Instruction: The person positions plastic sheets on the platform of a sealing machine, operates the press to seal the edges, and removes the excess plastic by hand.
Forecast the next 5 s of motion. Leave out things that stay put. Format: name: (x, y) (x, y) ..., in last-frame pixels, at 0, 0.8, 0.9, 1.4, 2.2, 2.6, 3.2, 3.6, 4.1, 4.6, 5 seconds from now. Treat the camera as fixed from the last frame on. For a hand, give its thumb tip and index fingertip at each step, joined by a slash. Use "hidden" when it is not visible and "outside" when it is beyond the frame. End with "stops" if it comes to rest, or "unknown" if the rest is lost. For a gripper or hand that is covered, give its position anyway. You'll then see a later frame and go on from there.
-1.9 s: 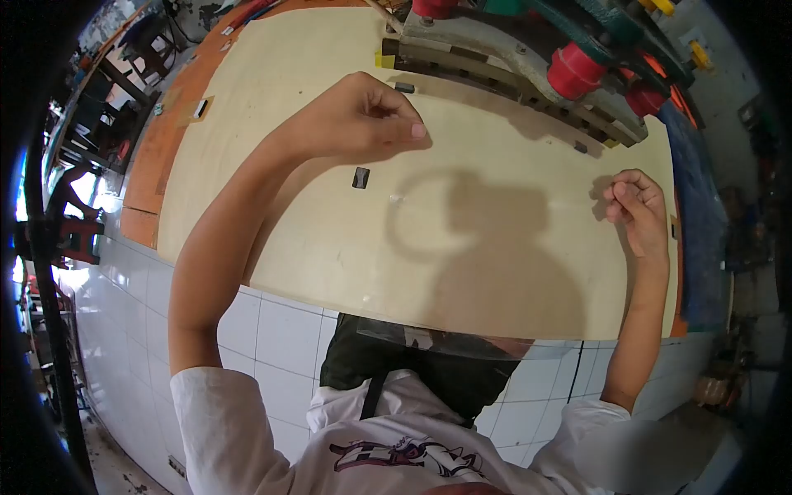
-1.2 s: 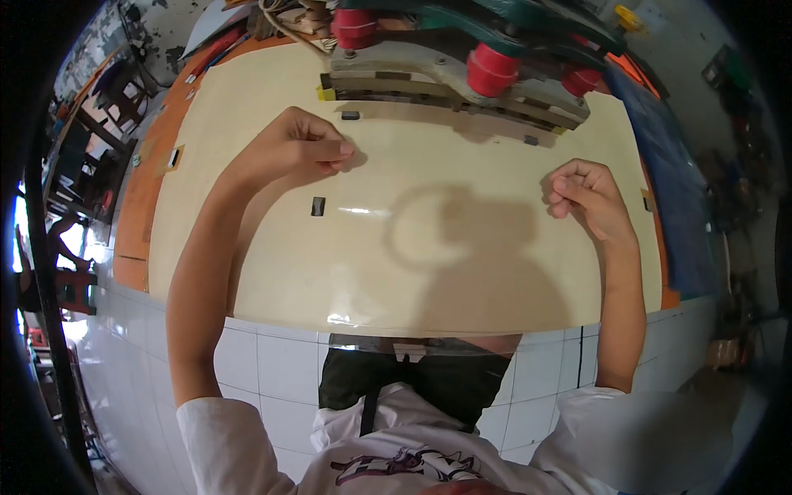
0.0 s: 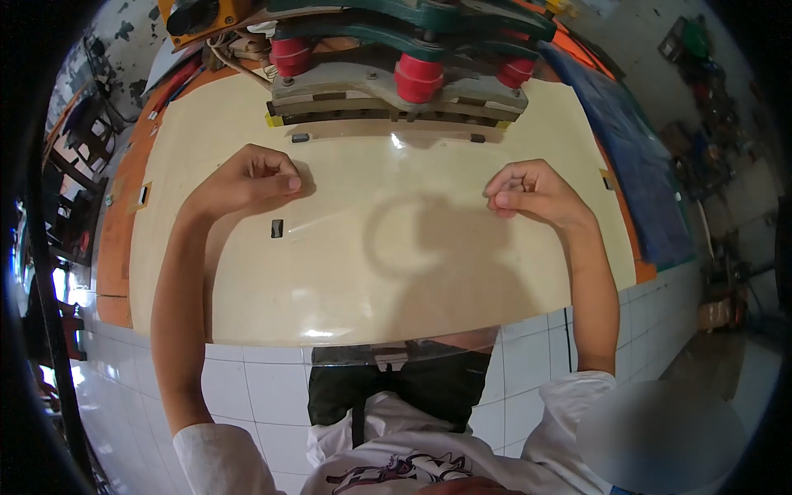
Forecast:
clear plastic sheet: (398, 257) (382, 260) (381, 257) (384, 252) (392, 240) (389, 236) (388, 237) (388, 238) (383, 233) (399, 240) (501, 212)
left hand: (299, 181)/(290, 193) (290, 192)/(283, 205) (290, 187)/(279, 204) (294, 167)/(267, 189) (289, 160)/(280, 175) (292, 160)/(281, 175) (290, 160)/(281, 172) (291, 161)/(282, 173) (294, 162)/(277, 177) (292, 166)/(271, 185) (293, 164)/(271, 187)
right hand: (497, 201)/(491, 196) (505, 197)/(501, 200) (503, 197)/(502, 198) (488, 181)/(486, 181) (484, 157)/(494, 158) (490, 160)/(490, 157) (489, 166)/(486, 159) (490, 165)/(487, 158) (489, 162)/(485, 155) (484, 178)/(490, 156) (511, 210)/(521, 177)

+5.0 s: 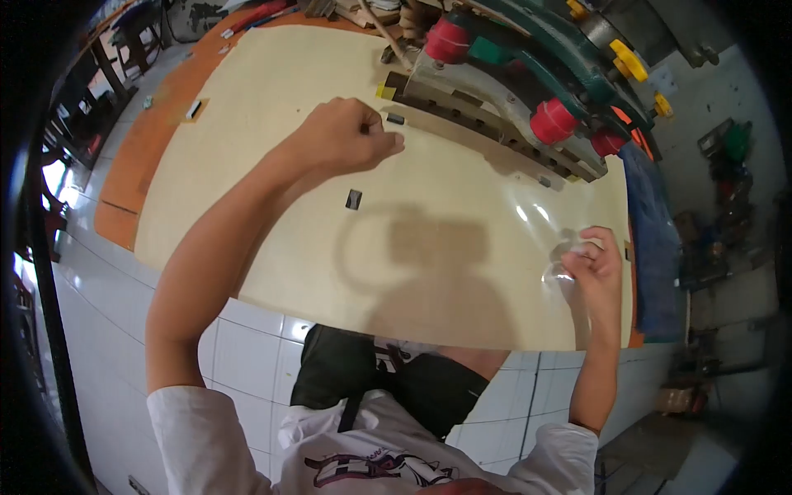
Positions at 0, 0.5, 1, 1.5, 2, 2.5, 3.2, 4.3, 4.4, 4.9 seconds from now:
clear plastic sheet: (557, 254) (692, 255) (532, 284) (426, 260) (435, 258) (441, 272) (429, 279) (457, 277) (504, 268) (524, 270)
left hand: (395, 142)/(360, 155) (390, 144)/(362, 151) (388, 142)/(363, 147) (388, 140)/(359, 148) (396, 151)/(361, 152) (402, 180)/(366, 159) (409, 182)/(374, 157) (412, 142)/(368, 162) (409, 134)/(368, 161) (408, 138)/(376, 159)
right hand: (566, 256)/(581, 230) (759, 256)/(768, 241) (493, 270)/(484, 251) (470, 237)/(473, 213) (472, 258)/(490, 209) (436, 323)/(443, 260) (362, 425)/(331, 349) (503, 354)/(506, 328) (594, 337)/(591, 317) (580, 365)/(561, 348)

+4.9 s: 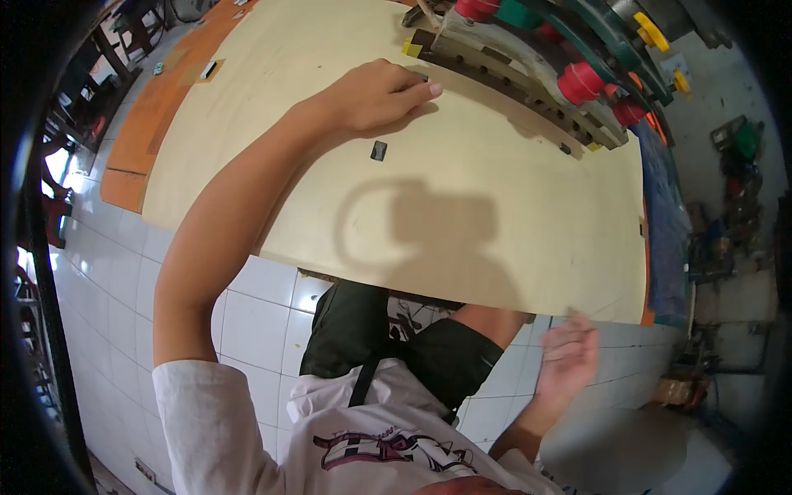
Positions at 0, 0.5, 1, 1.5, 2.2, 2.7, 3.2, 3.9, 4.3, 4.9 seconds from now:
clear plastic sheet: (544, 235) (478, 223) (470, 219) (470, 220) (498, 215) (497, 215) (483, 218) (467, 209) (470, 203) (466, 200)
left hand: (435, 92)/(400, 114) (395, 45)/(375, 47) (423, 130)/(380, 113) (406, 117)/(375, 99) (430, 143)/(431, 115) (433, 118)/(431, 112) (294, 12)/(290, 12) (420, 119)/(391, 91) (417, 118)/(387, 90) (415, 117)/(383, 92)
right hand: (598, 335)/(580, 316) (467, 323)/(426, 336) (456, 320)/(419, 337) (461, 320)/(427, 336) (502, 310)/(483, 332) (501, 309)/(483, 333) (477, 314)/(444, 335) (462, 317)/(433, 332) (619, 285)/(597, 246) (565, 179)/(560, 176)

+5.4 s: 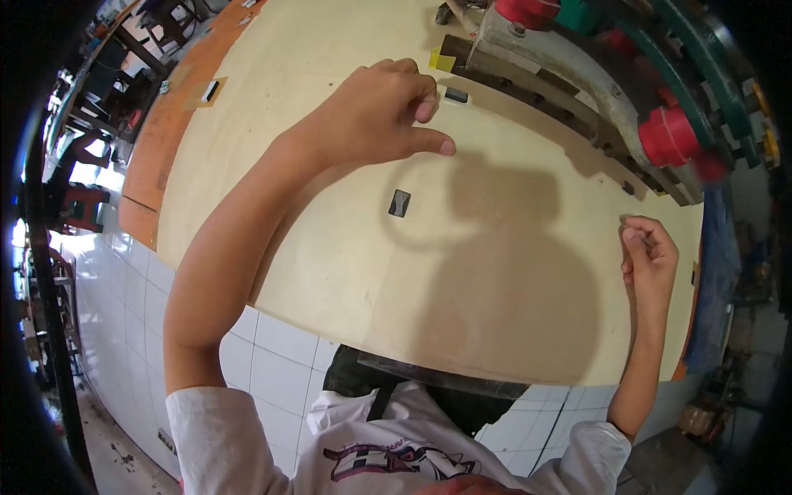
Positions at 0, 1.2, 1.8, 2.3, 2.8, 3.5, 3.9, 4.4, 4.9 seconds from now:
clear plastic sheet: (505, 254) (509, 256) (510, 255) (510, 254) (509, 255) (508, 255) (520, 262) (524, 265) (527, 265)
left hand: (441, 145)/(407, 114) (434, 157)/(442, 112) (434, 150)/(440, 106) (436, 160)/(440, 110) (438, 160)/(441, 109) (434, 161)/(441, 112) (438, 165)/(447, 112) stops
right hand: (626, 228)/(623, 223) (629, 232)/(626, 216) (630, 231)/(627, 215) (628, 233)/(627, 216) (628, 233)/(627, 216) (628, 233)/(626, 219) (629, 234)/(630, 218) (631, 229)/(629, 215) (635, 231)/(638, 214)

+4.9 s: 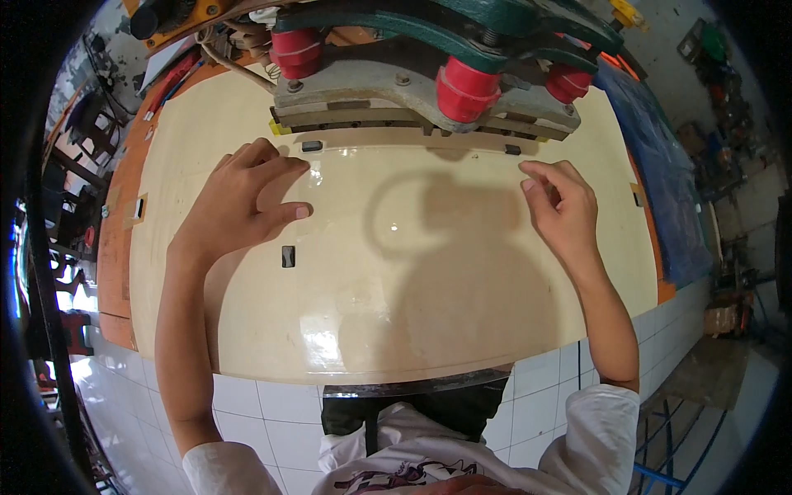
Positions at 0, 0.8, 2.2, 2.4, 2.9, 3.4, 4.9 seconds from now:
left hand: (307, 213)/(299, 167) (308, 214)/(299, 165) (319, 227)/(304, 175) (345, 230)/(324, 159) (355, 223)/(319, 157) (357, 230)/(318, 157) (358, 238)/(339, 158)
right hand: (530, 187)/(527, 169) (498, 209)/(507, 170) (505, 206)/(513, 169) (505, 204)/(513, 170) (509, 202)/(516, 169) (497, 203)/(509, 162) (489, 218)/(512, 162)

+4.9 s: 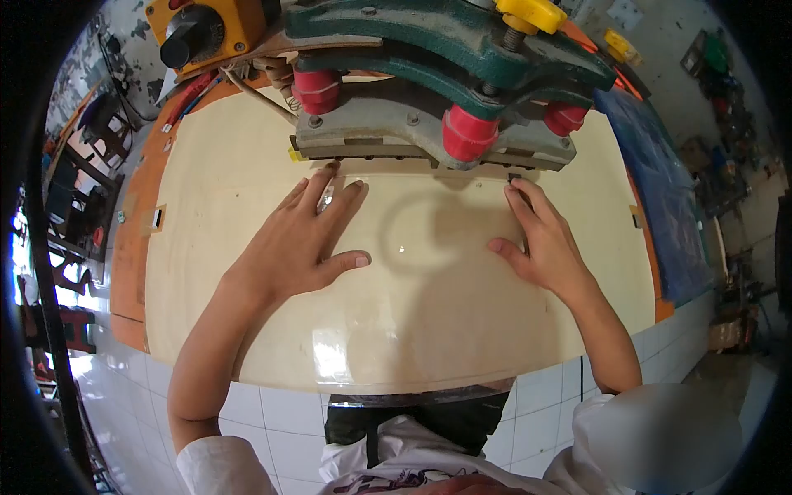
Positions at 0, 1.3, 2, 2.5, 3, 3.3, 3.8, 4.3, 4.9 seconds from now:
left hand: (369, 260)/(353, 185) (313, 218)/(276, 228) (318, 223)/(273, 225) (316, 216)/(274, 222) (316, 220)/(270, 227) (317, 216)/(273, 224) stops
right hand: (490, 243)/(513, 190) (504, 246)/(515, 208) (503, 243)/(514, 204) stops

